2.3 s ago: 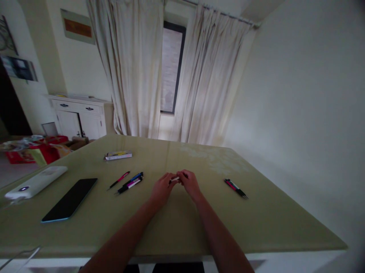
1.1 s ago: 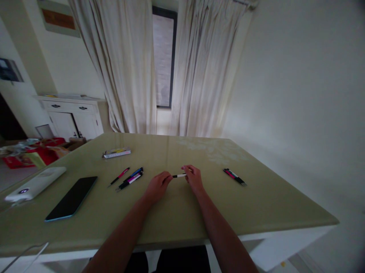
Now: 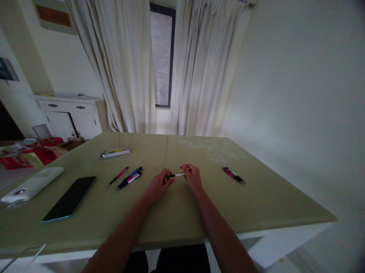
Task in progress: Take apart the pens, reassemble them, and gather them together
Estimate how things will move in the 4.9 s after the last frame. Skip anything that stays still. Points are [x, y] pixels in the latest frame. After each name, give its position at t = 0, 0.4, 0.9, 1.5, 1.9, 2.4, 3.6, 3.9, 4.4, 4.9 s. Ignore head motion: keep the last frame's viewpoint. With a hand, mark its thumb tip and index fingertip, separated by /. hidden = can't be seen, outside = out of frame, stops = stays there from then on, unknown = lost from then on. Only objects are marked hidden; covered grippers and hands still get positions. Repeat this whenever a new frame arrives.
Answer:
black pen grip section: [172, 176] [172, 178] [169, 177] [170, 175] [168, 175] [165, 176] stops
thin ink refill: hidden hidden hidden hidden [172, 174] [171, 173] [168, 176] [171, 175] [180, 168] [177, 172]
right hand: [183, 165]/[180, 169] [183, 165]/[180, 170] [181, 166]/[179, 170] [180, 167]/[180, 167] [182, 167]/[184, 163] [184, 167]/[185, 164] [186, 172]/[187, 176] [175, 172]/[175, 175] [186, 165]/[187, 163] [181, 168]/[183, 164]

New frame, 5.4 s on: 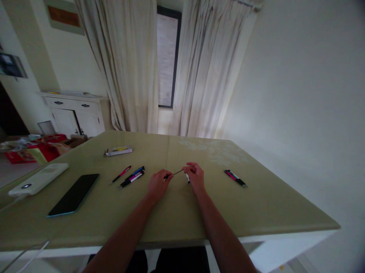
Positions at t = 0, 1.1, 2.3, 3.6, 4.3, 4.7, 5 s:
thin ink refill: [179, 172] hidden hidden [183, 193] [176, 193] hidden hidden
left hand: [172, 174]/[172, 177] [171, 179]/[172, 179] [168, 179]/[167, 178] [172, 178]/[170, 179] [174, 182]/[170, 185] [169, 180]/[166, 182] [170, 180]/[166, 182]
right hand: [184, 167]/[187, 164] [179, 174]/[180, 173] [174, 179]/[175, 180] [179, 183]/[181, 184] [177, 179]/[174, 179] stops

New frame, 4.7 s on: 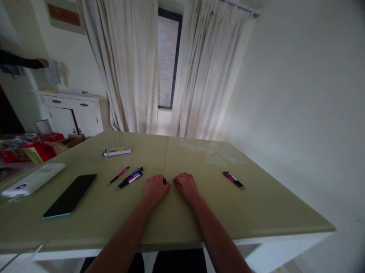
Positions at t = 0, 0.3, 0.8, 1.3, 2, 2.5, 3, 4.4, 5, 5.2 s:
black pen grip section: [165, 180] [165, 180] [168, 171] [172, 171] [177, 175] [182, 180] hidden [181, 181] stops
left hand: [167, 181]/[164, 183] [168, 181]/[164, 183] [168, 171]/[172, 172] [174, 173]/[172, 170] [165, 179]/[166, 179] [167, 179]/[169, 180] [167, 180]/[169, 180] [168, 176]/[168, 174] [165, 176]/[166, 175] [163, 176]/[165, 175]
right hand: [176, 180]/[174, 182] [175, 181]/[173, 182] [176, 175]/[174, 175] [175, 175]/[174, 174] [180, 172]/[180, 173] [182, 173]/[181, 169] [180, 176]/[180, 177] [186, 169]/[186, 175] stops

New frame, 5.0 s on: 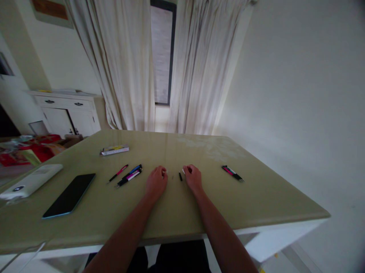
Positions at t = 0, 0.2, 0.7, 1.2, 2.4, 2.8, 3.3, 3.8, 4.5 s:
thin ink refill: hidden [165, 174] [164, 174] [176, 168] [184, 164] [178, 166] [175, 169] [174, 170] [182, 163]
left hand: [164, 173]/[166, 171] [162, 173]/[164, 171] [161, 174]/[160, 176] [171, 173]/[170, 168] [161, 183]/[161, 182] [169, 168]/[170, 167] [168, 171]/[169, 170] [168, 172]/[169, 171] [177, 184]/[187, 180]
right hand: [185, 166]/[184, 171] [185, 166]/[184, 171] [185, 166]/[184, 169] [184, 166]/[181, 166] [191, 164]/[189, 162] [186, 166]/[184, 164] [183, 167]/[181, 165] [183, 167]/[181, 166] [187, 164]/[186, 162]

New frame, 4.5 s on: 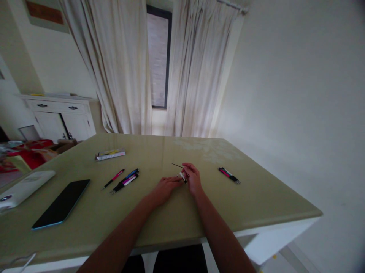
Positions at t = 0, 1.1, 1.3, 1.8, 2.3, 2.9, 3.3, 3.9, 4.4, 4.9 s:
white pen with black trim: [183, 177] [183, 177] [183, 177] [183, 177] [181, 176] [180, 176] [176, 176] [173, 179] [173, 179] [172, 177]
black pen grip section: hidden [162, 169] [164, 170] [163, 174] [167, 179] [161, 178] [163, 178] [164, 180] stops
thin ink refill: [179, 166] [176, 168] [175, 169] [174, 172] [174, 177] [166, 175] [169, 176] hidden hidden hidden
left hand: [174, 187]/[184, 184] [162, 171]/[166, 166] [162, 171]/[167, 167] [165, 174]/[170, 170] [171, 178]/[175, 176] [165, 176]/[166, 176] [165, 177]/[167, 177] [170, 180]/[170, 178] [171, 179]/[174, 180] [171, 177]/[173, 176]
right hand: [184, 167]/[183, 165] [183, 168]/[181, 166] [181, 168]/[180, 167] [180, 168]/[179, 168] [175, 171]/[173, 170] [179, 175]/[180, 176] [175, 176]/[175, 176] [173, 177]/[172, 179] [173, 175]/[174, 181] [174, 174]/[174, 177]

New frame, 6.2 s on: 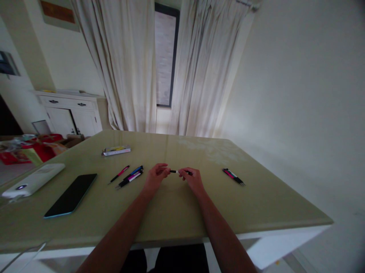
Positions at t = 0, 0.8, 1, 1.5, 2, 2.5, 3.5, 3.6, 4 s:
white pen with black trim: [178, 172] [177, 171] [175, 172] [172, 175] [172, 175] [172, 175] [171, 168] [173, 167] [176, 167]
black pen grip section: [173, 171] [172, 170] [170, 170] [169, 172] [168, 171] [168, 171] [164, 166] [167, 166] [170, 167]
left hand: [170, 169]/[168, 168] [169, 169]/[167, 168] [167, 168]/[166, 167] [165, 167]/[166, 167] [164, 166]/[165, 165] [165, 166]/[167, 166] [161, 164]/[162, 163] [162, 165]/[164, 164] [166, 168]/[167, 165]
right hand: [180, 170]/[178, 172] [178, 171]/[177, 172] [176, 173]/[175, 175] [172, 176]/[172, 181] [170, 176]/[172, 180] [170, 176]/[172, 180] [183, 169]/[179, 167] [185, 168]/[181, 166] [189, 166]/[184, 165]

